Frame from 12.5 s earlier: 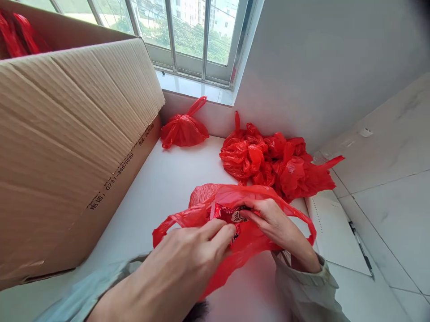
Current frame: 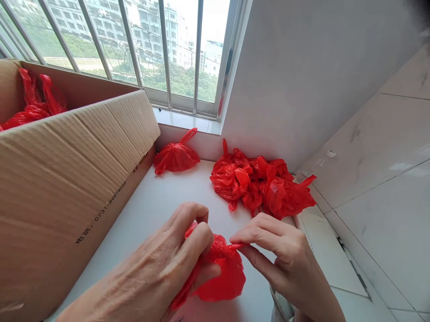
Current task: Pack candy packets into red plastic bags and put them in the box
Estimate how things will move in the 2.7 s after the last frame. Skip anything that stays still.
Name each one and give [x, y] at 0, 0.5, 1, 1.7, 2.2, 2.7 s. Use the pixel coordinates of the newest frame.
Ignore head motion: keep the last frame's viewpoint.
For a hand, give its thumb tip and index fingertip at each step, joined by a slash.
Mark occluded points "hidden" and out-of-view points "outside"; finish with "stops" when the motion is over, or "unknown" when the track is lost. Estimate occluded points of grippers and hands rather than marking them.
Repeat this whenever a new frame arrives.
red plastic bag of candy: [218, 268] [222, 240] [221, 243] [220, 251] [212, 260] [211, 255]
right hand: [242, 246]/[231, 248] [274, 201]/[270, 202] [266, 211]/[256, 205] [232, 229]/[229, 236] [229, 244]/[218, 235] [228, 231]/[229, 247]

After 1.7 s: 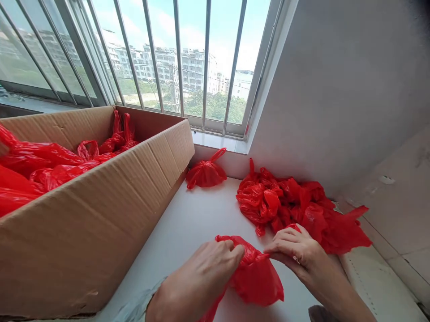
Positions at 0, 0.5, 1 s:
red plastic bag of candy: [254, 276] [244, 284] [244, 278]
left hand: [226, 268]/[233, 279] [223, 271]/[233, 268] [218, 258]/[224, 269]
right hand: [266, 253]/[262, 261] [262, 270]/[249, 258] [261, 255]/[262, 274]

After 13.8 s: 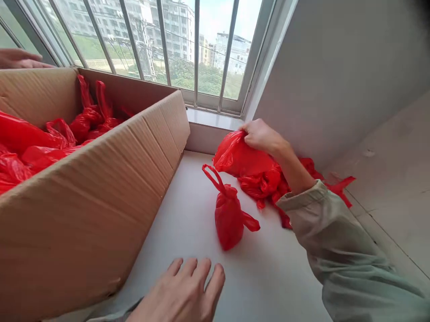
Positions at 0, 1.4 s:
knotted red plastic bag: [241, 157] [231, 198]
right hand: [251, 140]/[238, 143] [241, 172]/[240, 174]

